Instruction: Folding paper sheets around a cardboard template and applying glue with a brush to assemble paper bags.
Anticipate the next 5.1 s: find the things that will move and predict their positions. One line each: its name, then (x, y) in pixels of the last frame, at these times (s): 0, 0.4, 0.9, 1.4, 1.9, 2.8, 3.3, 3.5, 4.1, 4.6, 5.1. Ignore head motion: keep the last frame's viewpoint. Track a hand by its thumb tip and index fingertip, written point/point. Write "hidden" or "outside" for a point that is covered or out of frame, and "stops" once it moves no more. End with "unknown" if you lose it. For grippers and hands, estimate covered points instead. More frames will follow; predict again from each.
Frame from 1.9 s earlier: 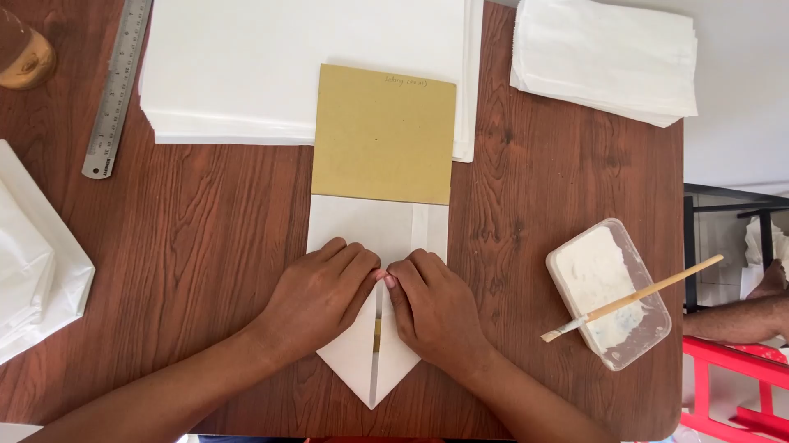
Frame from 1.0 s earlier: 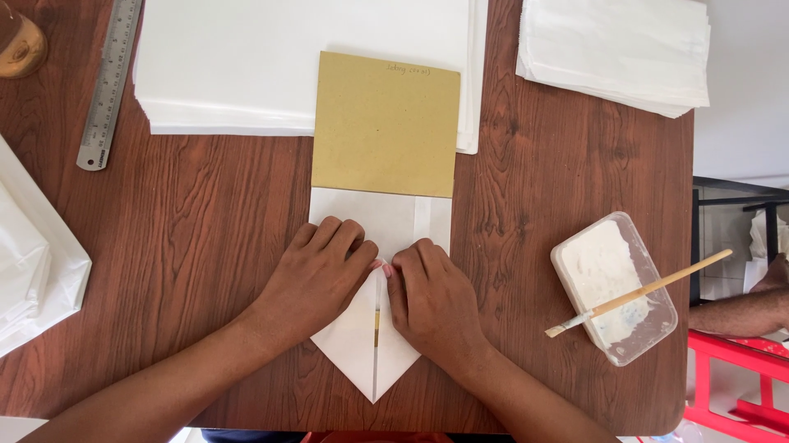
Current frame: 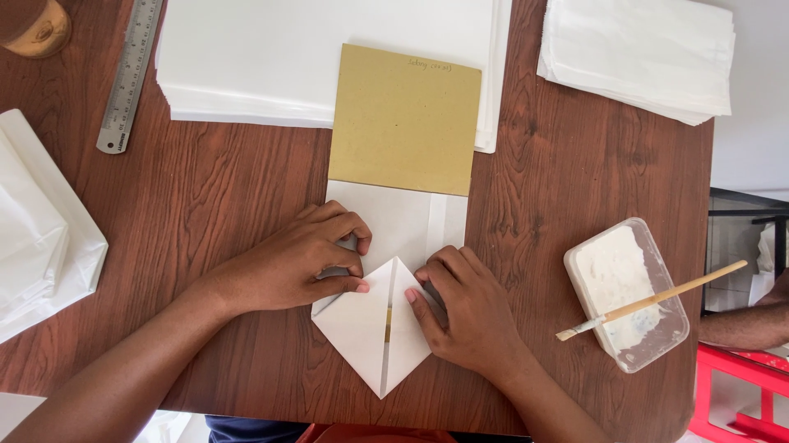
wooden glue brush: (652, 299) (652, 299) (652, 299) (652, 299) (652, 299) (652, 299) (652, 299) (652, 299) (667, 296) outside outside
partly folded white paper bag: (392, 281) (392, 281) (393, 280) (392, 282) (393, 283) (392, 288) (396, 293) (403, 290) (373, 252) (339, 238) (328, 238)
left hand: (368, 293)/(353, 289) (356, 296)/(340, 299) (370, 294)/(355, 292) (388, 257)/(370, 258) (381, 272)/(391, 251) (371, 289)/(405, 257) (372, 305)/(409, 258) (372, 307)/(415, 262) (344, 285)/(384, 239) (318, 231)/(339, 225) (311, 235)/(327, 225)
right hand: (411, 291)/(423, 282) (419, 290)/(427, 287) (424, 294)/(434, 292) (417, 287)/(431, 284) (415, 281)/(428, 275) outside/(359, 353) outside/(446, 383) (772, 379)/(767, 365) (747, 264)/(719, 284) outside outside

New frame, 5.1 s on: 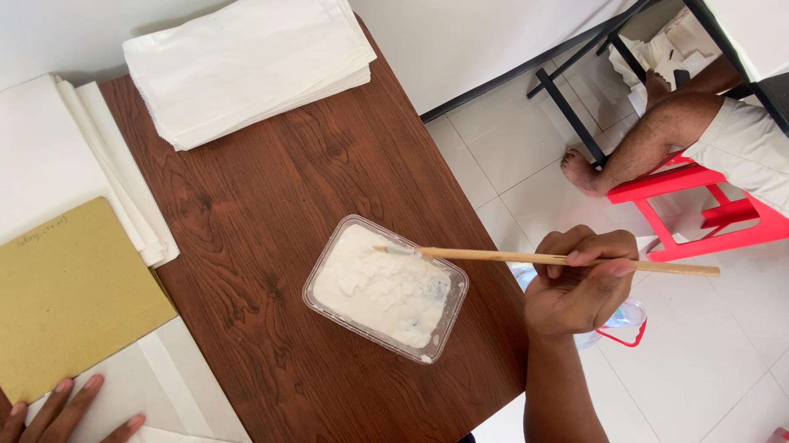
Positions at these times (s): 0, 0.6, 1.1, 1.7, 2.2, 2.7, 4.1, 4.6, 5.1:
wooden glue brush: (546, 258) (533, 248) (523, 244) (566, 366) (343, 377) outside outside outside outside
partly folded white paper bag: (148, 410) (149, 411) outside outside outside outside outside stops
left hand: (129, 421)/(131, 404) (107, 424)/(140, 401) outside/(129, 429) outside outside outside outside stops
right hand: (624, 261)/(576, 261) (619, 243)/(571, 248) (614, 226)/(579, 236) (662, 371)/(625, 357) (454, 303)/(426, 328) outside/(366, 440) outside outside outside

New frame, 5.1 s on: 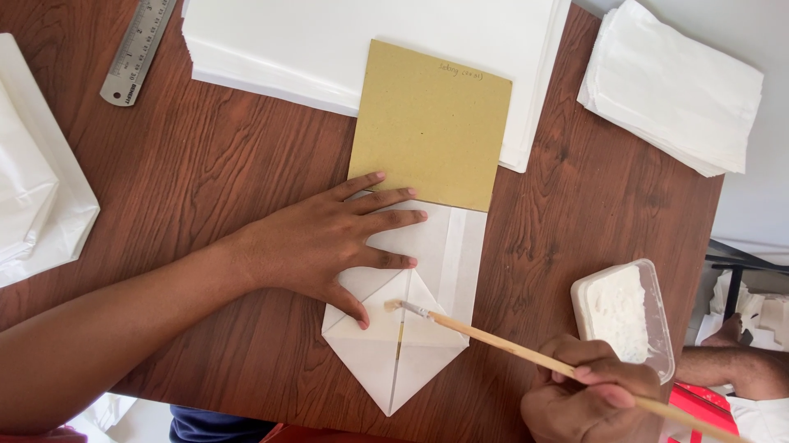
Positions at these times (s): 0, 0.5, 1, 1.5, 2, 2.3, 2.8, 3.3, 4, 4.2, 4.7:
wooden glue brush: (555, 365) (526, 359) (530, 375) (537, 371) (569, 375) (606, 348) (593, 380) (585, 346) (593, 376) (596, 384) (755, 358)
left hand: (367, 329)/(412, 264) (368, 330)/(412, 264) (368, 329)/(414, 264) (368, 328)/(413, 264) (368, 326)/(413, 264) (369, 326)/(411, 263) (370, 326)/(415, 262) (370, 328)/(418, 254) (370, 327)/(417, 254) (371, 326)/(419, 253) (379, 321)/(431, 254)
right hand: (622, 397)/(587, 377) (625, 393)/(597, 397) (615, 419)/(609, 426) outside/(623, 423) (681, 435)/(645, 414) (667, 361)/(632, 351) (679, 427)/(639, 413) (636, 363)/(612, 356) (654, 404)/(627, 392) (663, 436)/(626, 404) outside

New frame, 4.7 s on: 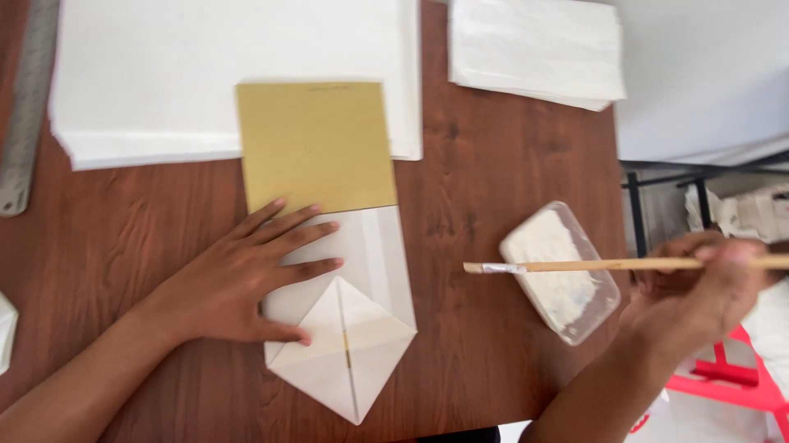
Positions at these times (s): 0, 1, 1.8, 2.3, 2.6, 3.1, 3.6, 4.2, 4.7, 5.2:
wooden glue brush: (629, 265) (576, 265) stops
left hand: (312, 341)/(341, 263) (313, 330)/(314, 303) (309, 342)/(298, 336) (304, 337)/(294, 341) (303, 336)/(298, 340) (303, 340)/(298, 344) (302, 342)/(304, 344) (300, 343)/(302, 342) (294, 346)/(304, 340) (288, 347)/(305, 349)
right hand: (733, 250)/(700, 265) (602, 228)/(603, 251) (401, 325)/(402, 305) (366, 325)/(375, 315) (368, 326)/(370, 315) (368, 328)/(371, 323) (368, 328)/(368, 326) (336, 346)/(332, 344) (341, 355)/(339, 366) (336, 396)/(334, 367)

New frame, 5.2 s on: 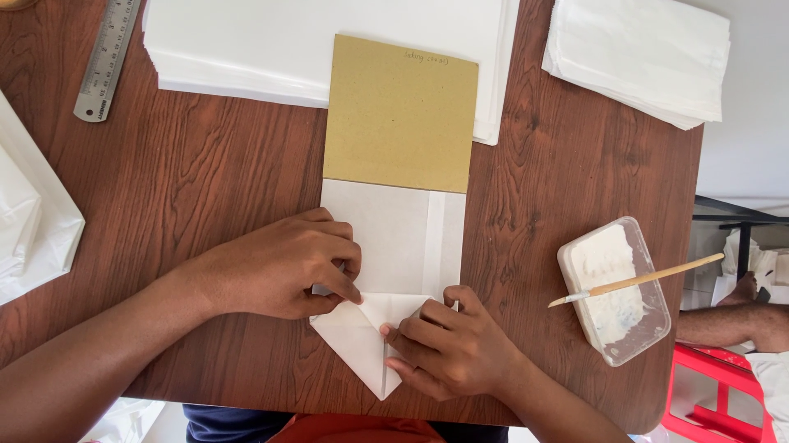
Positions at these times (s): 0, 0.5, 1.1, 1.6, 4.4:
wooden glue brush: (637, 279) (637, 279) (637, 279) (637, 279) outside
partly folded white paper bag: (391, 281) (390, 281) (390, 282) (390, 282) (421, 266)
left hand: (342, 301)/(359, 307) (387, 322)/(357, 306) (384, 329)/(381, 301) (383, 338)/(385, 298) unknown
right hand: (386, 358)/(386, 330) (402, 306)/(420, 284) (428, 297)/(407, 303) (432, 324)/(410, 342) outside

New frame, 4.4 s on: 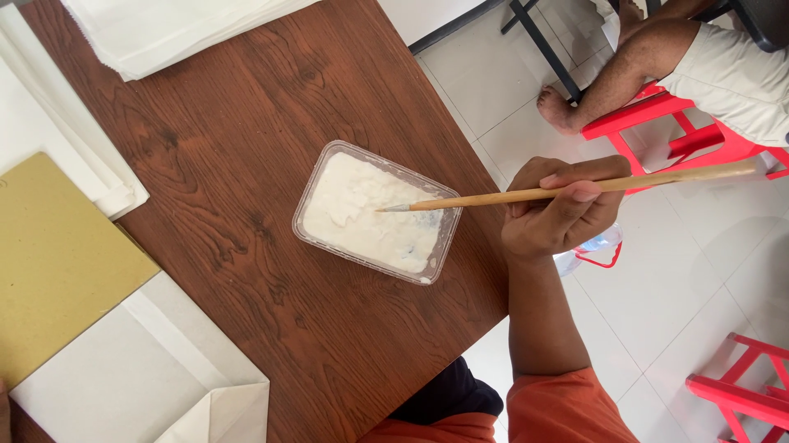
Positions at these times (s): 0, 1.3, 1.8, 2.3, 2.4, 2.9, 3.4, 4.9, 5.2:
wooden glue brush: (561, 191) (560, 172) (558, 171) (570, 166) (573, 162) (503, 161) (320, 295) outside outside
partly folded white paper bag: (154, 381) (154, 381) (154, 381) (154, 381) (160, 389) outside outside (137, 326) (133, 327)
yellow-brown cardboard template: (55, 261) (55, 261) (55, 261) (55, 261) (29, 265) outside outside outside outside
right hand: (599, 194)/(557, 188) (610, 162)/(568, 161) (604, 162)/(563, 158) (617, 148)/(575, 158) (627, 147)/(581, 156) (603, 118)/(558, 144) (427, 232)/(408, 201) (303, 436)/(285, 426) (287, 418)/(288, 390)

